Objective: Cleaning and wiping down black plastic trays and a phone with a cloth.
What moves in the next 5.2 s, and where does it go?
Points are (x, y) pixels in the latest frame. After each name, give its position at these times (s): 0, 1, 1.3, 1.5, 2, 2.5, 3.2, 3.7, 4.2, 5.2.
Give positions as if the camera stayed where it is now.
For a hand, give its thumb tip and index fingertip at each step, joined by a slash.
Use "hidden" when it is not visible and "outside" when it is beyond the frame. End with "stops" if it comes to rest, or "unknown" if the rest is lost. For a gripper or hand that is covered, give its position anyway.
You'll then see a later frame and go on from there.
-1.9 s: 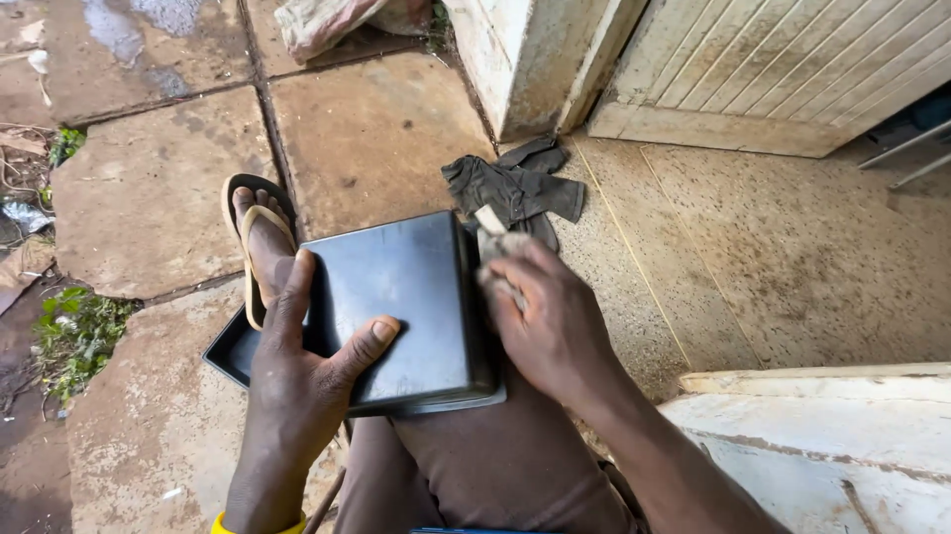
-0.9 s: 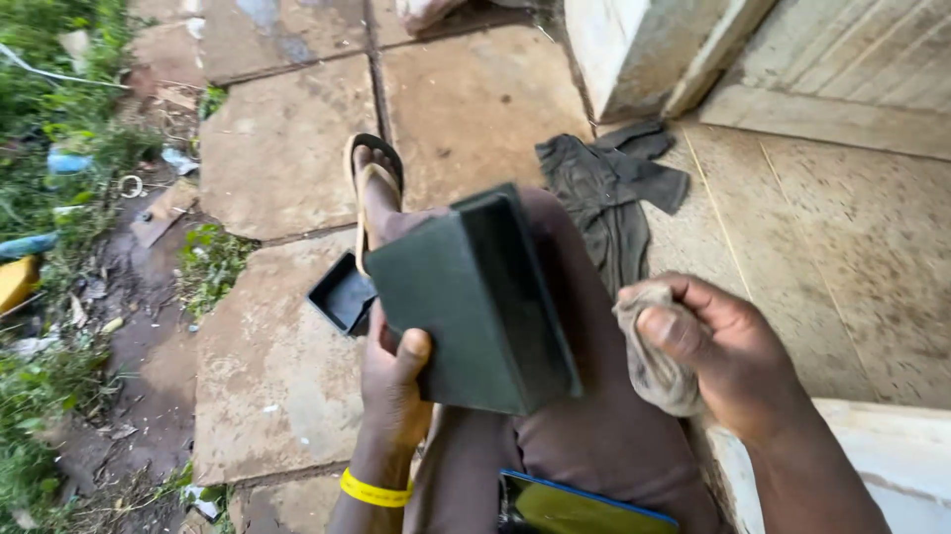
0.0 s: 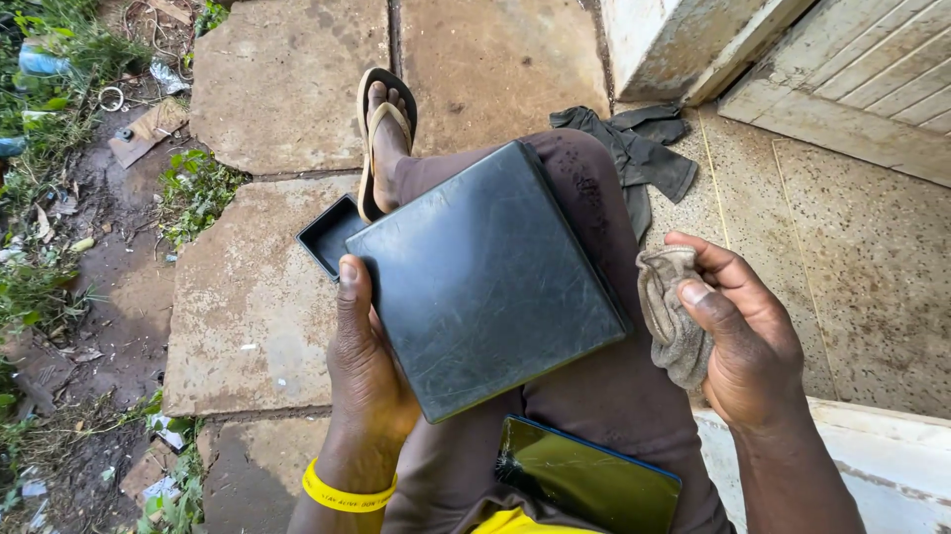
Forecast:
large square black plastic tray: (484, 279) (484, 274) (515, 285) (514, 301) (541, 292) (540, 318) (546, 282) (538, 279) (547, 276) (520, 267)
beige wiping cloth: (672, 314) (728, 306) (789, 272) (594, 259) (608, 123) (504, 198) (759, 305) (739, 317) (803, 323) (602, 311)
left hand: (344, 266)/(413, 248) (351, 264)/(418, 241) (391, 270)/(440, 242) (412, 259)/(464, 230) (422, 244)/(473, 213) (430, 248)/(470, 218) (394, 241)/(466, 210) (400, 240)/(456, 214) (404, 239)/(461, 213) (426, 253)/(495, 239)
right hand: (692, 292)/(674, 242) (798, 312)/(766, 244) (757, 333)/(795, 221) (595, 339)/(629, 245) (612, 187)/(613, 141) (546, 236)/(546, 178) (845, 296)/(785, 236) (803, 326)/(777, 266) (859, 330)/(884, 311) (551, 419)/(552, 306)

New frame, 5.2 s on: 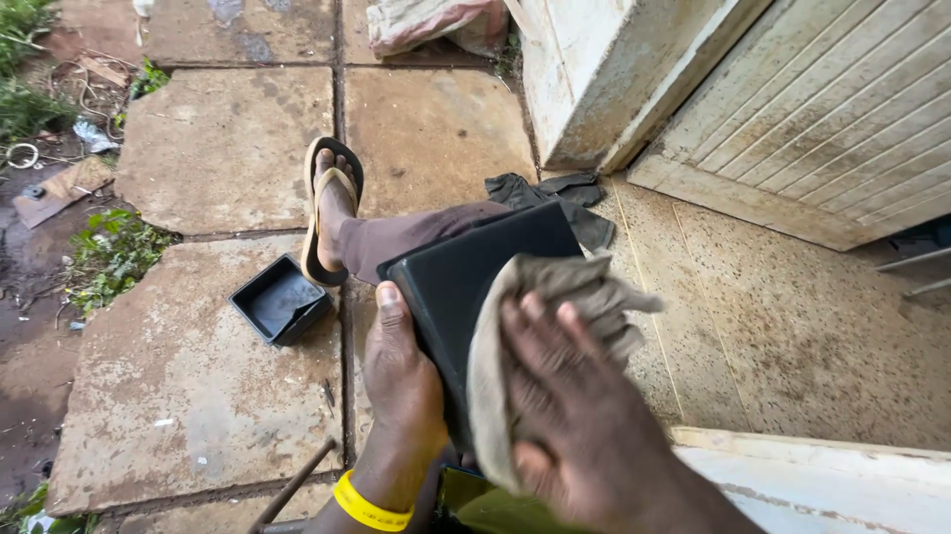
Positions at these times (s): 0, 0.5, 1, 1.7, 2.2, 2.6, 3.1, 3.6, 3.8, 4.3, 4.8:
large square black plastic tray: (468, 304) (470, 355) (519, 340) (502, 369) (503, 383) (527, 405) (621, 306) (624, 341) (620, 323) (516, 332) (518, 315)
beige wiping cloth: (538, 334) (545, 358) (608, 409) (551, 351) (550, 352) (557, 337) (535, 293) (531, 287) (524, 287) (586, 334) (610, 353)
left hand: (384, 292)/(445, 281) (422, 306)/(477, 290) (422, 296)/(470, 281) (428, 271)/(479, 258) (404, 279)/(486, 253) (397, 280)/(521, 257) (380, 278)/(501, 272) (396, 264)/(502, 241) (415, 254)/(481, 234) (437, 273)/(496, 263) (412, 282)/(470, 257)
right hand: (499, 433)/(496, 331) (476, 320)/(492, 206) (615, 352)/(617, 318) (473, 256)/(469, 219) (463, 311)/(451, 283) (497, 358)/(485, 323) (497, 424)/(483, 364) (488, 469)/(474, 313) (479, 405)/(487, 248) (558, 279)/(580, 210) (628, 291)/(616, 290)

